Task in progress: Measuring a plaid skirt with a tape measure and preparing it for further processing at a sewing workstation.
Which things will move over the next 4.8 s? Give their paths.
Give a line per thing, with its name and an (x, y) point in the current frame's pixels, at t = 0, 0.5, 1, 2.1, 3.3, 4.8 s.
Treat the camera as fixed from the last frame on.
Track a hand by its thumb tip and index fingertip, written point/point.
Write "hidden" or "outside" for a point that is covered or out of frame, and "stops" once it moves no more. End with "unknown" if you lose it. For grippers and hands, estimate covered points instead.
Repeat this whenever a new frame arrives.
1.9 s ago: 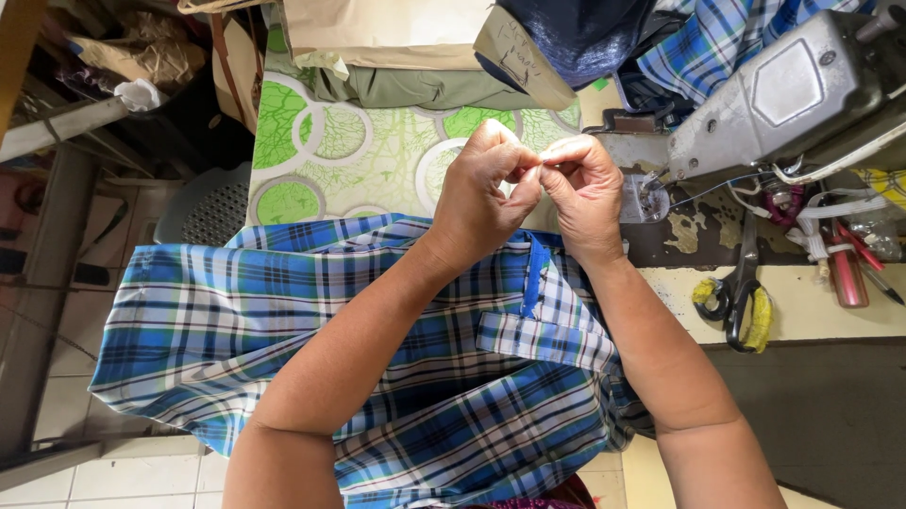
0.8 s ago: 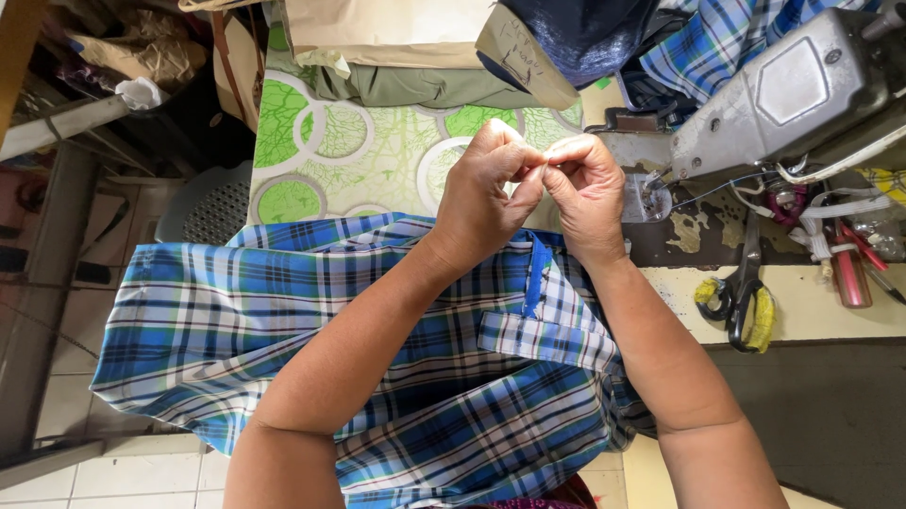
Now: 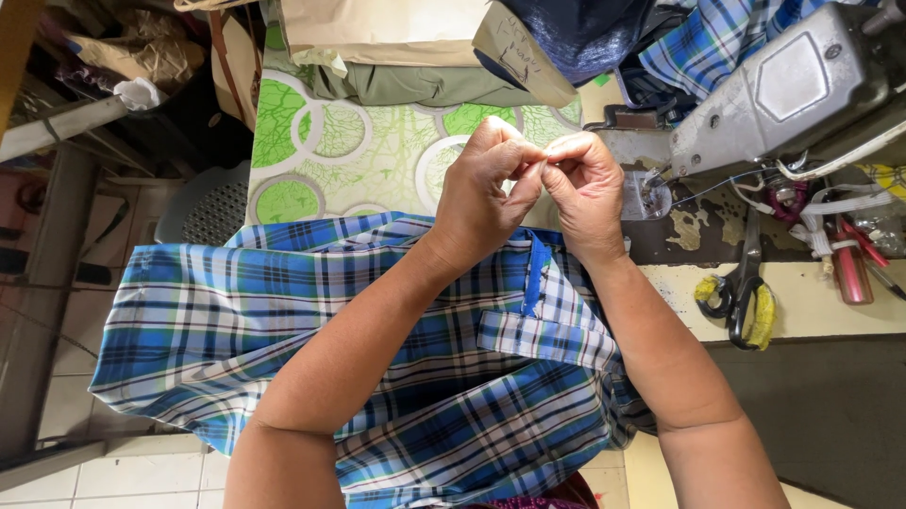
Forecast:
left hand: (538, 165)/(547, 158) (537, 163)/(543, 158) (534, 160)/(542, 156) (534, 162)/(541, 152) (533, 162)/(538, 156) (531, 177)/(531, 177)
right hand: (534, 162)/(548, 159) (534, 162)/(546, 160) (536, 163)/(549, 160) (535, 165)/(545, 158) (535, 164)/(566, 140) (565, 146)/(563, 146)

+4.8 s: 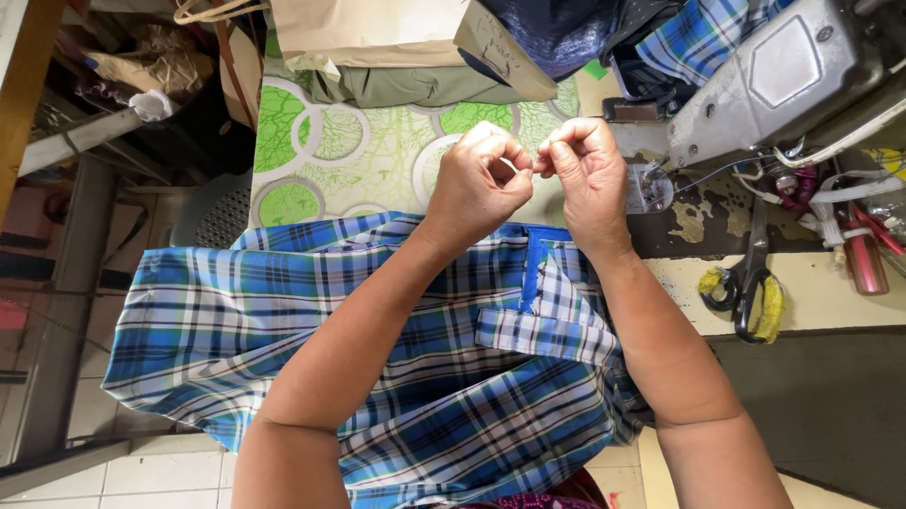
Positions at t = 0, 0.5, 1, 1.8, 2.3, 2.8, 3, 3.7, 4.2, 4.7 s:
small sewing needle: (531, 168) (524, 165) (508, 157) (518, 160) (519, 164) (510, 162) (518, 160) (530, 150) (528, 160) (524, 152)
left hand: (524, 172)/(524, 172) (522, 169)/(526, 169) (522, 164)/(523, 142) (513, 164)/(515, 135) (515, 167)/(515, 133) (519, 169)/(517, 143) (515, 167)/(514, 143) (524, 148)/(525, 149) (526, 169)/(523, 150) (517, 151)/(511, 131)
right hand: (557, 140)/(555, 140) (529, 155)/(536, 154) (542, 151)/(540, 153) (560, 141)/(557, 140) (537, 150)/(536, 152) (548, 143)/(545, 148) (551, 144)/(550, 148) (546, 148)/(549, 147) (552, 143)/(562, 144) (553, 143)/(565, 142)

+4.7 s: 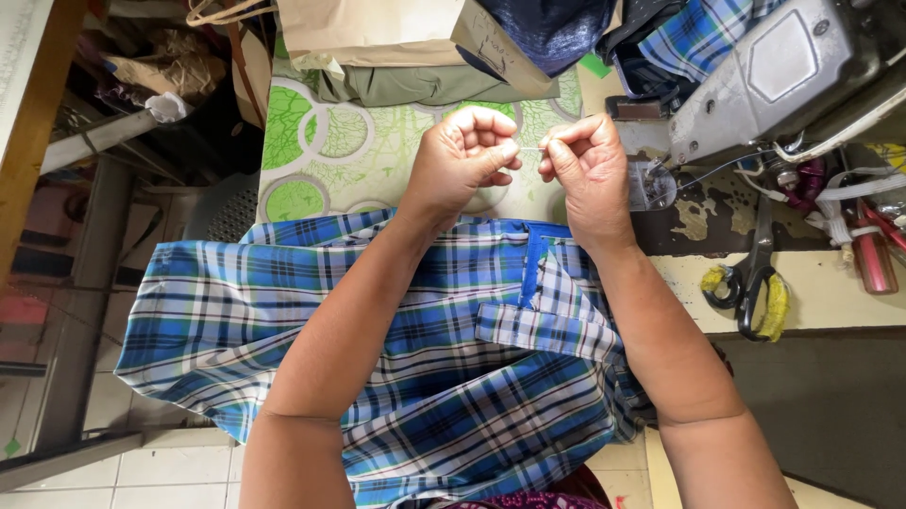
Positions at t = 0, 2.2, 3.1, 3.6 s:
small sewing needle: (524, 148) hidden (252, 183) (176, 290)
thin sewing thread: (535, 148) hidden (453, 187) (413, 229)
left hand: (517, 147)/(511, 128) (476, 111)/(444, 109) (207, 160)/(188, 153) (148, 279)/(133, 274)
right hand: (553, 138)/(565, 138) (543, 107)/(544, 115) (660, 188)/(677, 188) (667, 167)/(682, 160)

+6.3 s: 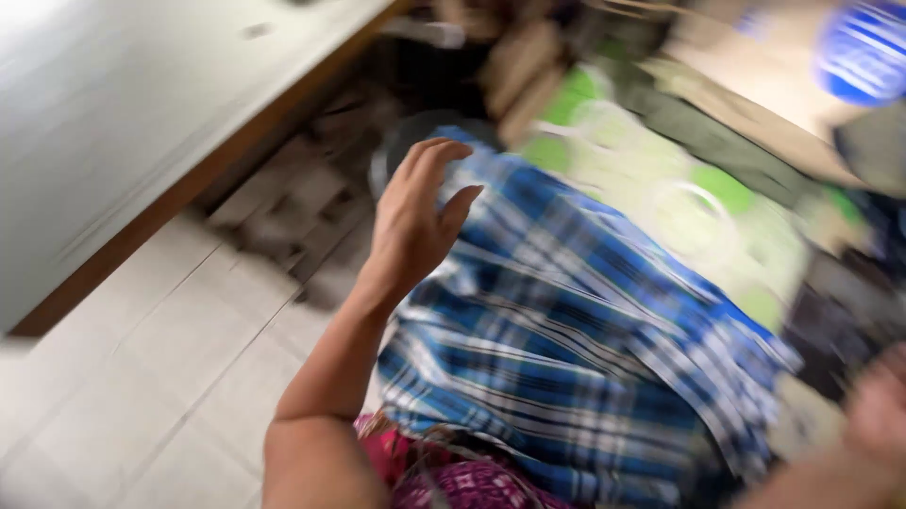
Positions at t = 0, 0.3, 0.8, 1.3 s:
left hand: (480, 195)/(477, 159) (874, 385)/outside (887, 372)/(879, 378) (892, 398)/(894, 400)
right hand: outside outside outside outside/(902, 375)

